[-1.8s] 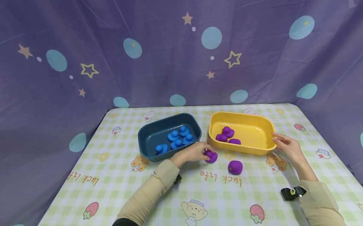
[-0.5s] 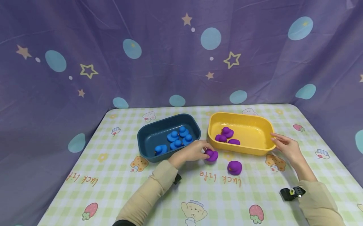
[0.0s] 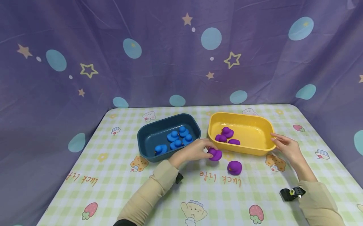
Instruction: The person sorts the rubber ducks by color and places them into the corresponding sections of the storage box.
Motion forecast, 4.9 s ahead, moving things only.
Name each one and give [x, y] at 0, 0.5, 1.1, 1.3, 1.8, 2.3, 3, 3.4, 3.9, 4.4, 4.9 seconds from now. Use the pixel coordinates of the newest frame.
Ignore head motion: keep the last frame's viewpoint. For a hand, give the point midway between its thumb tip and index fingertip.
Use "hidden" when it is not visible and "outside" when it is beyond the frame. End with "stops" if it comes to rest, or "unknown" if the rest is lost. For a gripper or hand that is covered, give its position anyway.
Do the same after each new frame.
purple rubber duck: [215, 154] [220, 151] [229, 145] [232, 143] [237, 138] [241, 135] [245, 133] [247, 134] [243, 134] stops
left hand: [211, 153] [216, 149] [225, 143] [227, 140] [232, 136] [237, 133] [241, 131] [243, 131] [240, 132] stops

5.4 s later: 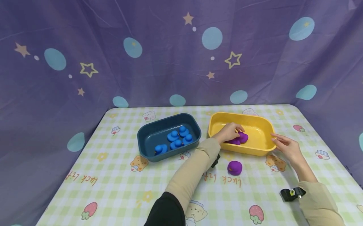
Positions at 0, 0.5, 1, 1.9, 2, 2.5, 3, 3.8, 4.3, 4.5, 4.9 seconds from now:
left hand: [238, 134] [240, 132] [242, 135] [239, 148] [239, 150] [236, 157] [235, 162] [234, 167] stops

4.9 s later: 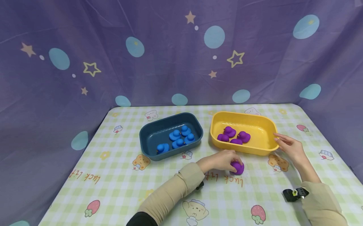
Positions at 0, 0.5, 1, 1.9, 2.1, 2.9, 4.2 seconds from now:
purple rubber duck: [237, 168] [238, 166] [243, 162] [249, 149] [250, 146] [254, 138] [251, 143]
left hand: [235, 169] [237, 167] [240, 163] [246, 149] [246, 146] [251, 137] [247, 142]

